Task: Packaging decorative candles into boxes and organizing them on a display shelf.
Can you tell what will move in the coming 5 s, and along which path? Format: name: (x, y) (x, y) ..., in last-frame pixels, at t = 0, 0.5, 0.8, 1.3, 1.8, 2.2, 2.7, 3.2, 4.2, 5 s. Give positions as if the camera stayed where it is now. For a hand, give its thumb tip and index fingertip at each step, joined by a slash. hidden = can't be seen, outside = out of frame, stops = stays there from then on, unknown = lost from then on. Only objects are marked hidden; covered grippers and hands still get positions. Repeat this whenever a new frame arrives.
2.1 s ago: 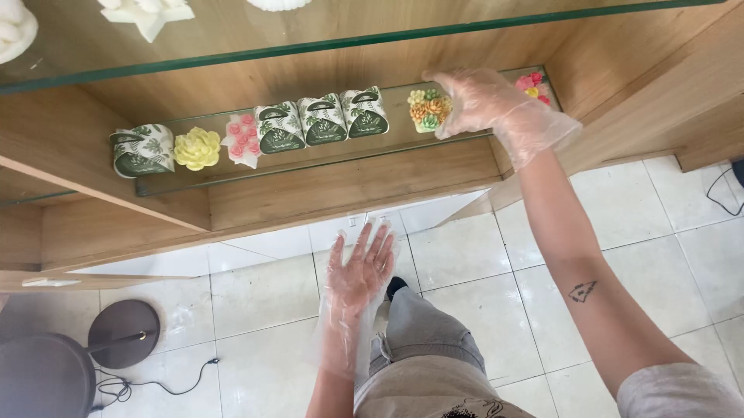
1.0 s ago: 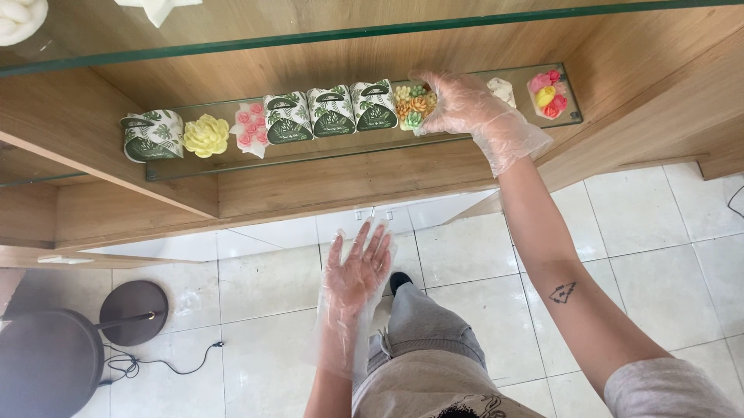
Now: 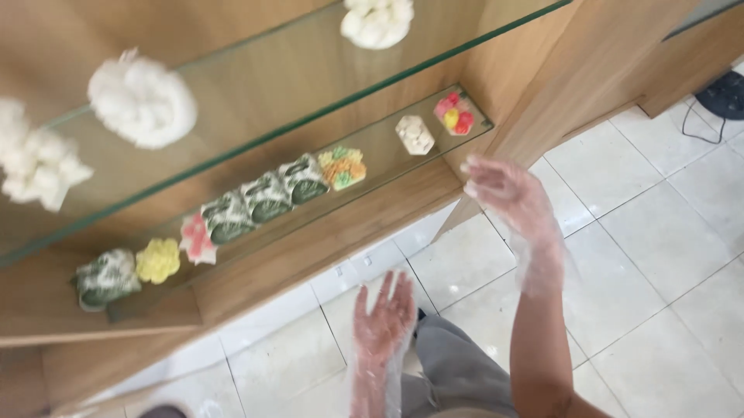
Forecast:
left hand: (361, 287)/(391, 272) (553, 224)/(578, 230) (636, 195)/(659, 206) outside outside outside outside outside outside outside
right hand: (472, 191)/(475, 163) outside outside outside outside outside outside outside outside outside

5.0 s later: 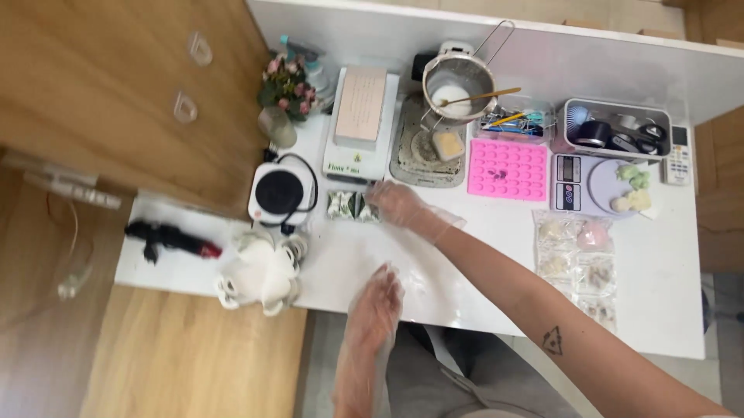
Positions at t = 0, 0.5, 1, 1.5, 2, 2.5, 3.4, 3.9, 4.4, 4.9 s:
green and white leaf-print gift box: (369, 208) (423, 215) outside outside outside outside outside outside outside outside
left hand: (379, 278)/(386, 266) (406, 263)/(418, 260) (678, 334)/(703, 358) outside outside outside outside outside outside outside
right hand: (379, 199)/(367, 199) (431, 214)/(437, 212) outside outside outside outside outside outside outside outside

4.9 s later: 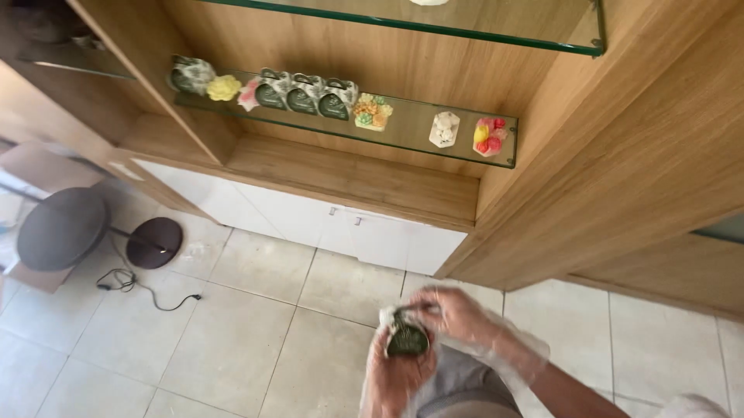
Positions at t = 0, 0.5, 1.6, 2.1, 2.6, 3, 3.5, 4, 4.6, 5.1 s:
green and white leaf-print gift box: (406, 333) (419, 118) (411, 112) (413, 114) (412, 112) (413, 110) (413, 110) (413, 110) hidden hidden
left hand: (382, 326)/(410, 318) (386, 196)/(418, 198) (376, 180)/(405, 188) (377, 181)/(405, 189) (374, 183)/(403, 191) (372, 186)/(400, 193) (405, 203)/(430, 213) (522, 253)/(546, 274) outside outside
right hand: (415, 318)/(410, 306) (427, 111)/(426, 100) (417, 103)/(420, 97) (418, 104)/(423, 96) (418, 101)/(422, 95) (419, 95)/(422, 77) (483, 137)/(491, 128) (658, 340)/(659, 332) outside outside

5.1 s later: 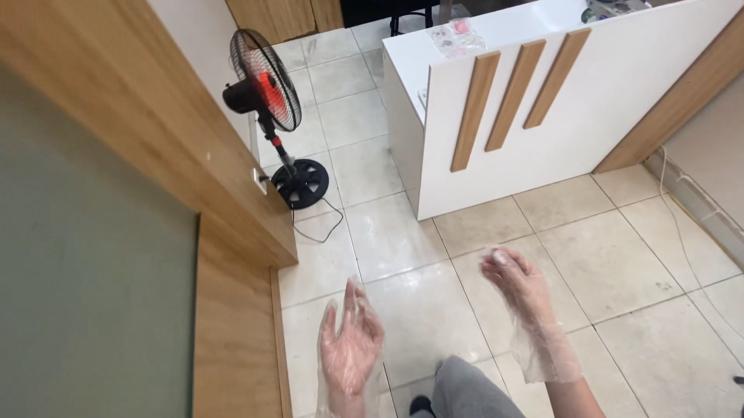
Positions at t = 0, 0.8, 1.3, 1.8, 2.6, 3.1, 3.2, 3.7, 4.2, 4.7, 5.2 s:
green and white leaf-print gift box: hidden (599, 28) (599, 28) (599, 28) (599, 28) (599, 28) (599, 28) (600, 30) (578, 13) outside outside
left hand: (329, 306)/(347, 281) (270, 81)/(283, 78) outside outside outside outside outside outside (558, 10)/(551, 16) outside outside
right hand: (501, 260)/(493, 254) (335, 33)/(336, 36) outside outside outside outside/(546, 1) outside/(554, 2) (601, 16)/(606, 18) outside/(580, 2) outside outside

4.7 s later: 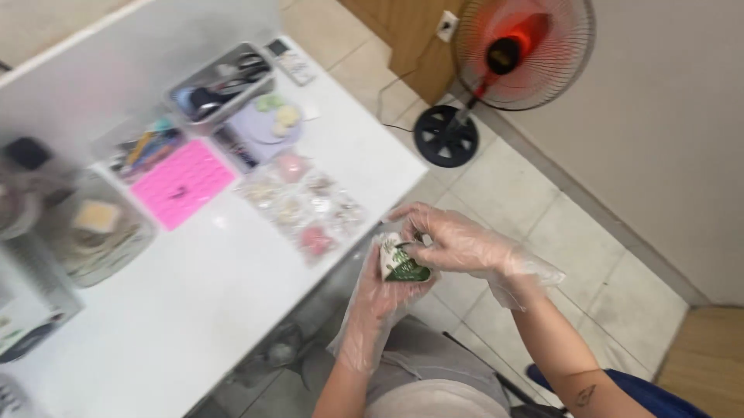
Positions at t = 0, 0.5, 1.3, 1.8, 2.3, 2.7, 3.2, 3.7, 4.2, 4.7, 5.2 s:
green and white leaf-print gift box: (402, 259) (512, 152) (459, 16) outside outside outside outside outside outside outside outside
left hand: (372, 241)/(409, 234) (496, 130)/(519, 131) (441, 2)/outside outside outside outside outside outside outside outside outside
right hand: (416, 258)/(420, 248) (560, 120)/(550, 115) outside outside outside outside outside outside outside outside outside

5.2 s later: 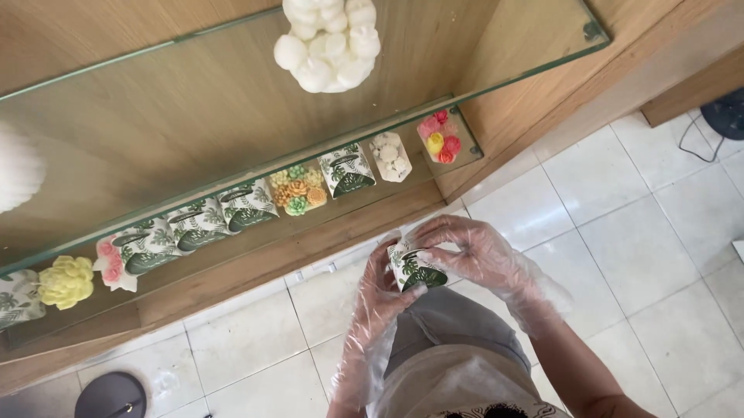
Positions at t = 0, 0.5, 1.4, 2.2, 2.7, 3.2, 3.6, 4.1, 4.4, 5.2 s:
green and white leaf-print gift box: (416, 266) (412, 266) (401, 279) (420, 296) (433, 296) (433, 295) (429, 283) (428, 229) (412, 176) (387, 159)
white hexagonal flower candle: (391, 157) (391, 157) (393, 161) (392, 161) (398, 166) (412, 161) (424, 159) (429, 155) hidden hidden
left hand: (426, 294)/(396, 239) (423, 289)/(392, 241) (414, 305)/(374, 258) (432, 321)/(390, 278) (445, 325)/(408, 275) (444, 322)/(410, 271) (439, 308)/(405, 259) (437, 250)/(397, 202) (424, 226)/(380, 191) (409, 255)/(381, 225)
right hand: (427, 259)/(419, 249) (427, 255)/(416, 240) (401, 191)/(377, 152) (400, 192)/(379, 151) (402, 198)/(378, 160) (419, 194)/(392, 151) (432, 188)/(404, 149) (445, 233)/(418, 203) (420, 170)/(414, 160) (399, 149)/(392, 139)

